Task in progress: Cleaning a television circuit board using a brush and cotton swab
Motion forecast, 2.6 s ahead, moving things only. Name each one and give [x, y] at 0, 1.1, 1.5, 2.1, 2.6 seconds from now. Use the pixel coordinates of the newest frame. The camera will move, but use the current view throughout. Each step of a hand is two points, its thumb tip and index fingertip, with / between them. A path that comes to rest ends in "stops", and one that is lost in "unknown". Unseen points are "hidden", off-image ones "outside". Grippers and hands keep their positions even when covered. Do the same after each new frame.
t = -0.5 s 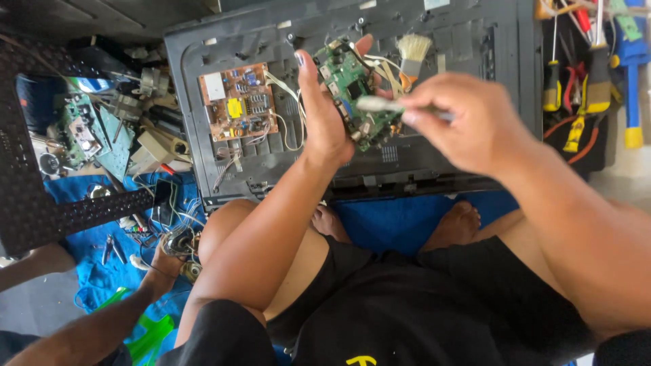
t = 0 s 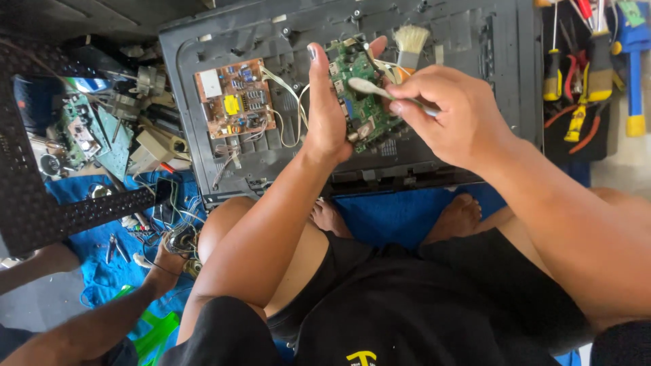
left hand: [309, 50]/[386, 41] [320, 53]/[385, 46] [298, 55]/[361, 34] [304, 52]/[363, 41] [291, 50]/[353, 39]
right hand: [396, 109]/[392, 98] [401, 108]/[399, 104] [399, 104]/[397, 103] [401, 102]/[405, 97] [408, 101]/[408, 91]

